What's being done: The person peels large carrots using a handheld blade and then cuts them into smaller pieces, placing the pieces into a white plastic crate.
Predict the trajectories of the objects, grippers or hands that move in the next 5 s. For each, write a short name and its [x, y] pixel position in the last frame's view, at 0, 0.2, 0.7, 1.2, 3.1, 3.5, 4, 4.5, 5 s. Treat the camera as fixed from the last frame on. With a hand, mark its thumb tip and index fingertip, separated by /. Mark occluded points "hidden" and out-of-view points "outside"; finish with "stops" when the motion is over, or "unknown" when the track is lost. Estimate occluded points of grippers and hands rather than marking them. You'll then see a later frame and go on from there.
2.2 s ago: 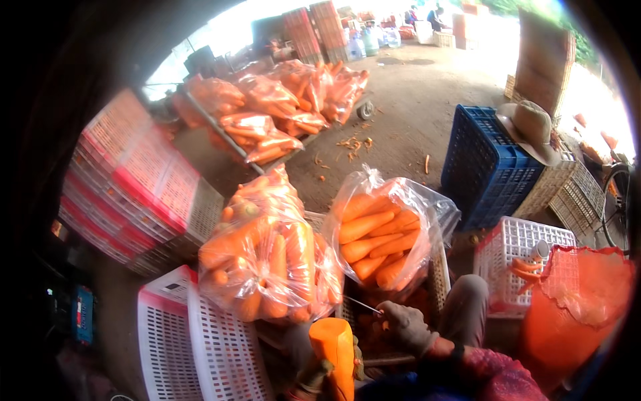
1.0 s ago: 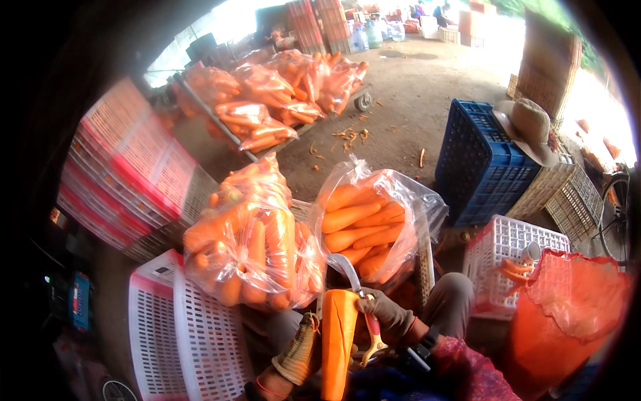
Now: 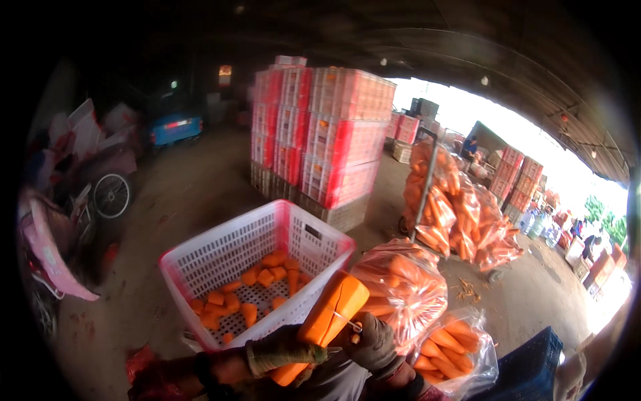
curved knife with brass peeler: [354, 327] [341, 307] [290, 265] [285, 285] [432, 365] outside outside [471, 387] [480, 387]
large thick carrot: [322, 323] [306, 295] [235, 289] [234, 294] hidden hidden hidden hidden hidden
large tapered carrot: hidden hidden hidden hidden hidden hidden [431, 369] [430, 368] [421, 377]
left hand: [328, 356]/[332, 349] [309, 330]/[308, 314] [244, 289]/[250, 288] [213, 287]/[249, 306] [382, 400]/[382, 398] outside/[421, 398] [437, 376]/[446, 364] [427, 374]/[414, 374] [419, 373]/[430, 363]
right hand: [352, 330]/[358, 325] [339, 314]/[344, 304] [299, 287]/[304, 273] [286, 304]/[294, 294] [416, 364]/[414, 361] [452, 397]/[453, 396] outside [484, 385]/[481, 385] [485, 377]/[479, 379]

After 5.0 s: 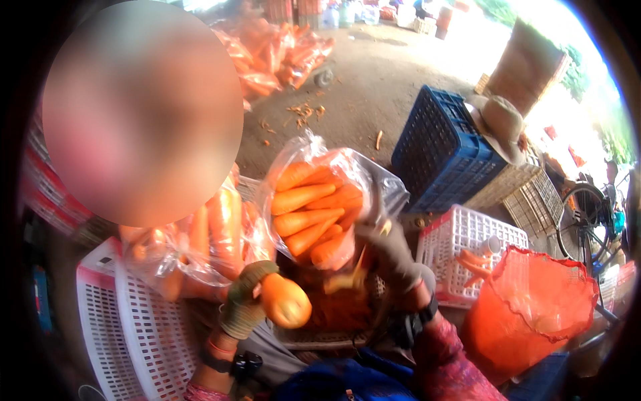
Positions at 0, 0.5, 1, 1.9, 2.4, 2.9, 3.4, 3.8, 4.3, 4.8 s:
curved knife with brass peeler: [369, 246] [342, 278] [339, 268] [356, 206] [343, 210] [336, 211] [340, 213] [316, 265] stops
large tapered carrot: [282, 299] [311, 299] [291, 297] [277, 319] [293, 316] [293, 316] [298, 315] [289, 299] [291, 292] [291, 293]
left hand: [277, 294]/[273, 276] [290, 309]/[282, 286] [275, 302]/[293, 289] [282, 340]/[276, 316] [276, 315]/[292, 308] [274, 317]/[289, 311] [283, 317]/[292, 307] [275, 301]/[290, 294] [278, 289]/[293, 287] [274, 288]/[294, 287]
right hand: [361, 231]/[357, 237] [323, 301]/[321, 299] [324, 273]/[324, 260] [345, 196]/[347, 203] [330, 204]/[333, 212] [326, 209]/[325, 215] [328, 212]/[327, 223] [300, 267]/[302, 264] stops

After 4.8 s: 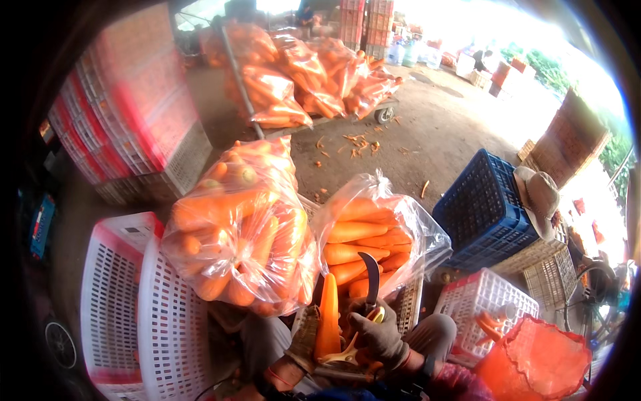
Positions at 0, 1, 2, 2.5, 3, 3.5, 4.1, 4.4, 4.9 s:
curved knife with brass peeler: [370, 307] [376, 301] [396, 285] [420, 256] [361, 321] [338, 314] [389, 315] [380, 327] [352, 349]
large tapered carrot: [329, 321] [335, 324] [329, 324] [333, 337] [329, 350] [328, 340] [345, 351] [334, 348] [324, 369]
left hand: [314, 313]/[332, 316] [323, 317]/[337, 318] [320, 313]/[334, 311] [318, 325]/[347, 328] [345, 353]/[341, 345] [321, 374]/[328, 362] [329, 362]/[341, 341] [356, 360]/[354, 329] [351, 371]/[351, 353]
right hand: [354, 306]/[358, 299] [361, 304]/[362, 299] [392, 276]/[388, 277] [411, 250]/[406, 256] [360, 328]/[366, 320] [349, 326]/[349, 321] [384, 311]/[368, 309] [361, 341]/[360, 327] [355, 348]/[360, 337]

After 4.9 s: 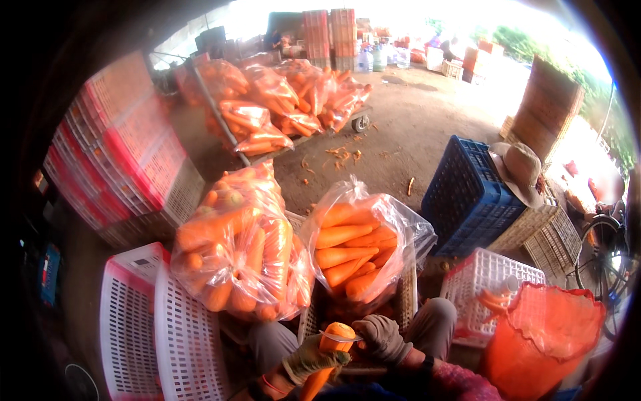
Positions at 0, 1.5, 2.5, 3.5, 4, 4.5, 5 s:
curved knife with brass peeler: [351, 340] [397, 282] [260, 351] [154, 380] [227, 368] [322, 334] [401, 290]
large tapered carrot: [325, 359] [318, 348] [217, 349] [141, 383] hidden hidden hidden
left hand: [350, 357]/[349, 342] [339, 362]/[331, 340] [237, 382]/[240, 379] [154, 396]/[160, 393] outside [143, 391]/[131, 378] [350, 289]/[349, 283]
right hand: [354, 339]/[356, 326] [390, 277]/[384, 283] [260, 347]/[256, 343] [163, 376]/[158, 368] [150, 380]/[147, 375] [207, 392]/[195, 375] [382, 304]/[385, 300]

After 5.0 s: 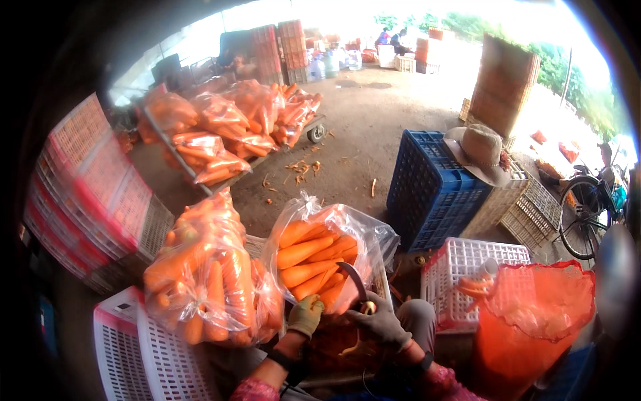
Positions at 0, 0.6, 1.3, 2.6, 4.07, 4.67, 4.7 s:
curved knife with brass peeler: [363, 299] [383, 298] [347, 302] [313, 311] [340, 282] [318, 310] [317, 313]
large tapered carrot: hidden [331, 297] [297, 340] [304, 342] [294, 343] stops
left hand: [319, 303]/[317, 298] [340, 307]/[328, 293] [286, 345]/[300, 338] [286, 341]/[306, 335] [280, 343]/[303, 338] [287, 336]/[310, 332] [288, 337]/[310, 334]
right hand: [345, 315]/[349, 310] [368, 307]/[370, 304] [324, 315]/[334, 299] [302, 318]/[305, 308] [320, 284]/[325, 283] [304, 320]/[306, 313] [304, 314]/[307, 308]

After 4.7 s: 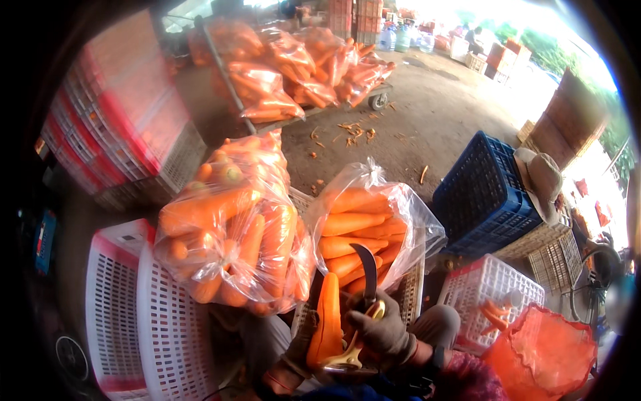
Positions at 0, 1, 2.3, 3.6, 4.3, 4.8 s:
curved knife with brass peeler: [369, 305] [387, 277] [378, 302] [380, 299] [400, 264] [373, 321]
large tapered carrot: [325, 324] [325, 322] [330, 325] [331, 323] [337, 341] [326, 350]
left hand: [319, 318]/[344, 320] [305, 316]/[327, 315] [315, 316]/[343, 319] [308, 305]/[340, 309] [319, 321]/[352, 332] [346, 356]/[341, 338]
right hand: [354, 303]/[357, 295] [381, 269]/[381, 266] [359, 308]/[362, 295] [371, 295]/[372, 286] [393, 262]/[394, 260] [366, 326]/[373, 317]

